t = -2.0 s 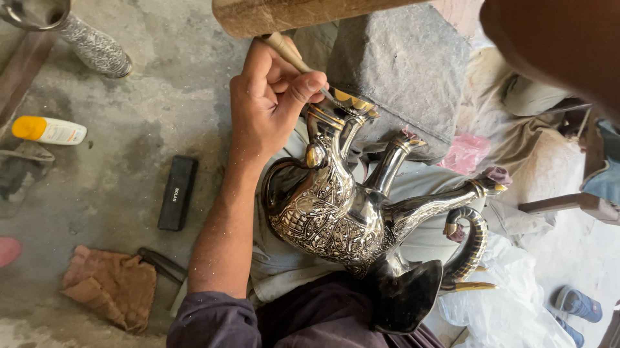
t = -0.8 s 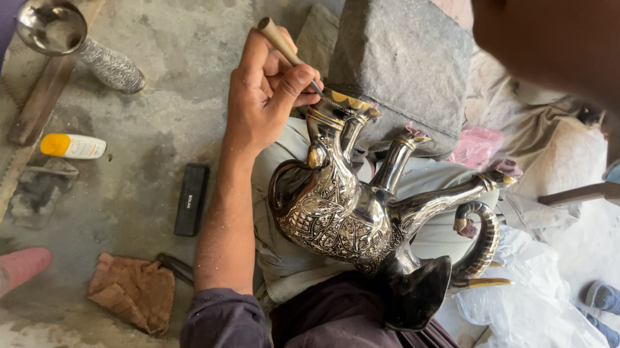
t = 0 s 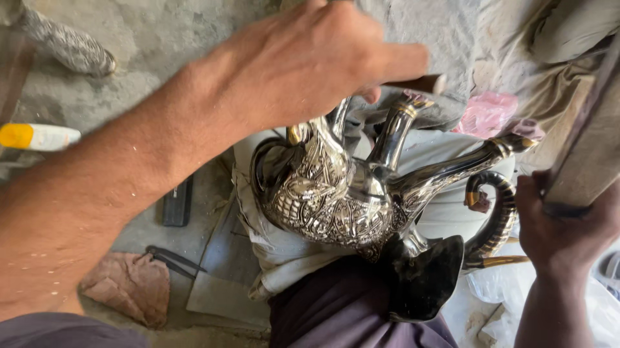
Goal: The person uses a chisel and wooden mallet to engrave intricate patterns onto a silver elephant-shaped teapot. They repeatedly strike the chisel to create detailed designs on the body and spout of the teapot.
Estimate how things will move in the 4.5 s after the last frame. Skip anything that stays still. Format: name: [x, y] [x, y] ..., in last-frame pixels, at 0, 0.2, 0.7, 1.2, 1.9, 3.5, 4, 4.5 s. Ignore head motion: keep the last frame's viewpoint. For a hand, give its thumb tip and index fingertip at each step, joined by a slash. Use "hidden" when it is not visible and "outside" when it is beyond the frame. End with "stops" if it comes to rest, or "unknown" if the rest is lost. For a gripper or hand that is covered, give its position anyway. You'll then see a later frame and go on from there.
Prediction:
small engraving chisel: [409, 85] [431, 71] [412, 95] [406, 97] [394, 86] hidden hidden [426, 77]
flat wooden mallet stick: [591, 135] [580, 146] [502, 92] [548, 109] [505, 73] hidden hidden [551, 93]
left hand: [387, 54]/[396, 50] [395, 32]/[396, 42] [372, 46]/[387, 63] [362, 45]/[383, 63] [359, 42]/[367, 55] unknown
right hand: [528, 185]/[546, 183] [537, 158]/[554, 151] [539, 39]/[557, 16] [541, 39]/[552, 18] [555, 45]/[558, 32] unknown

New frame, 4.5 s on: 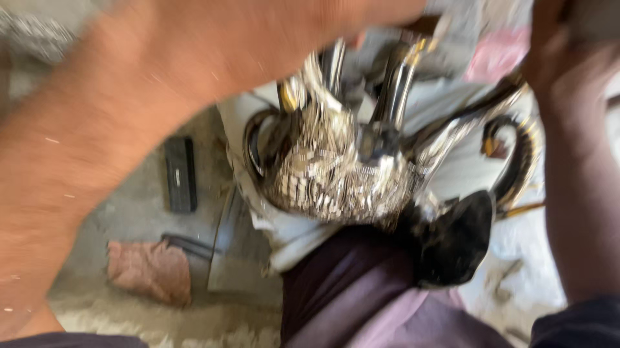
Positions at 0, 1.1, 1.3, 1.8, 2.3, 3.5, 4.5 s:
small engraving chisel: [422, 25] [376, 14] [378, 3] [376, 4] outside outside outside
flat wooden mallet stick: [593, 21] outside outside outside outside outside outside
left hand: [352, 47]/[353, 14] outside outside outside outside outside outside
right hand: [523, 12]/outside outside outside outside outside outside outside

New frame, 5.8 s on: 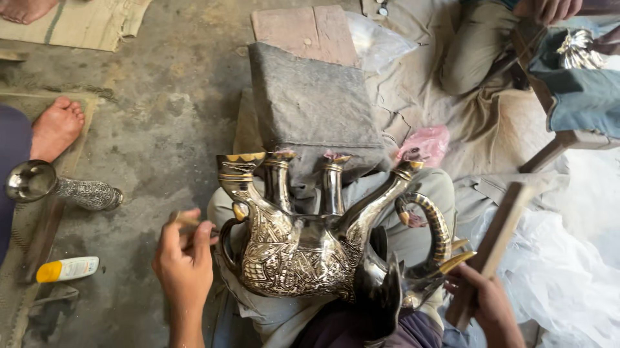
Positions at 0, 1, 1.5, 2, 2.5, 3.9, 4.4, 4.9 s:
engraved silver elephant teapot: [327, 251] [436, 251] [473, 242] [440, 246] [451, 254] [540, 221] stops
small engraving chisel: [190, 222] [249, 297] [274, 328] [314, 231] [393, 128] [394, 143] stops
flat wooden mallet stick: [489, 253] [558, 143] [569, 149] [488, 153] [492, 164] [509, 122] [522, 136] [537, 147]
left hand: [201, 223]/[193, 217] [308, 279]/[313, 270] [278, 324]/[275, 314] [323, 236]/[314, 236] [403, 143]/[383, 125] [399, 157]/[387, 143] [393, 157]/[382, 142] [395, 161]/[386, 143]
right hand: [465, 264]/[457, 260] [525, 197]/[516, 176] [527, 202]/[518, 182] [484, 225]/[492, 217] [487, 212]/[486, 204] [520, 118]/[495, 137] [528, 129]/[503, 145] [541, 136]/[516, 158]

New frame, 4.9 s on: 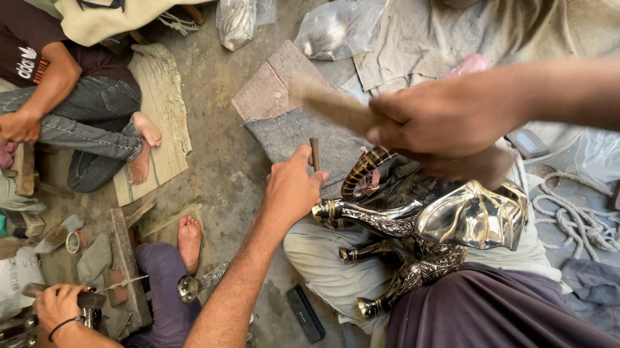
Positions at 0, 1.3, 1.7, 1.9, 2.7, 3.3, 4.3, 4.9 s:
small engraving chisel: [316, 161] [320, 179] [320, 188] [317, 206] [278, 204] [244, 202] [305, 161] [303, 165]
flat wooden mallet stick: [383, 126] [369, 166] [366, 194] [354, 206] [352, 221] [388, 164] [329, 113] [313, 128]
left hand: [326, 175]/[311, 165] [328, 190]/[317, 173] [323, 198]/[320, 175] [317, 203]/[318, 186] [310, 216]/[313, 203] [276, 194]/[264, 195] [321, 170]/[302, 159] [319, 170]/[300, 160]
right hand: [361, 132]/[384, 137] [416, 237]/[413, 164] [412, 265]/[417, 198] [412, 278]/[410, 212] [412, 279]/[410, 226] [436, 241]/[444, 183] [375, 154]/[378, 95] [374, 153]/[364, 102]

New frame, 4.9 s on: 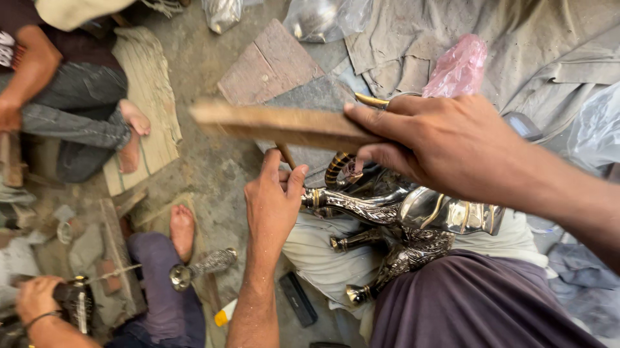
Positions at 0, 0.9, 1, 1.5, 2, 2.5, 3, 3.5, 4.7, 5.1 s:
small engraving chisel: [289, 160] [275, 166] [275, 165] [279, 167] [281, 167] [282, 171] [288, 173] [292, 184] hidden [301, 151]
flat wooden mallet stick: [295, 128] [452, 120] [426, 125] [353, 148] [345, 152] [340, 159] [357, 163] [324, 169] [327, 181] [382, 148]
left hand: [304, 166]/[285, 155] [285, 168]/[267, 157] [286, 169]/[265, 153] [293, 174]/[271, 166] [295, 174]/[275, 168] [294, 176]/[277, 166] [300, 180]/[282, 170] [302, 185]/[288, 173] [309, 202]/[305, 194] [310, 162]/[302, 150]
right hand: [358, 154]/[349, 99] [442, 156]/[448, 150] [441, 159]/[446, 152] [398, 188]/[392, 127] [395, 197]/[390, 135] [396, 204]/[397, 147] [387, 212]/[390, 156] [402, 225]/[411, 167] [410, 253]/[422, 194] [449, 215]/[441, 165]

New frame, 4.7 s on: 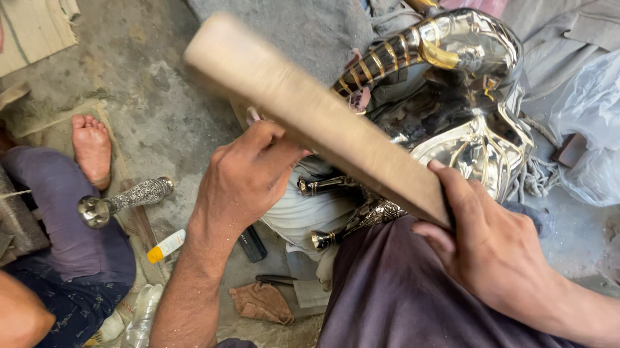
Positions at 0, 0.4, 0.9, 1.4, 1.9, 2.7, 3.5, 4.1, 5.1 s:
small engraving chisel: hidden [297, 71] [316, 66] [318, 66] [319, 69] [322, 69] [337, 80] [339, 98] [346, 99]
flat wooden mallet stick: [325, 121] [409, 87] [414, 29] [439, 13] [473, 2] [480, 27] [411, 89] [404, 119] [508, 105]
left hand: [300, 147]/[299, 136] [309, 89]/[296, 70] [323, 84]/[313, 74] [321, 85]/[315, 76] [322, 90]/[312, 83] [328, 92]/[311, 73] [336, 101]/[320, 78] [344, 107]/[337, 78] [339, 118]/[350, 87]
right hand: [420, 224]/[447, 155] [481, 186]/[476, 121] [466, 91]/[448, 38] [497, 63]/[488, 17] [485, 85]/[474, 28] [500, 85]/[503, 14] [491, 176]/[506, 106] [475, 228]/[490, 166] [474, 225]/[494, 193]

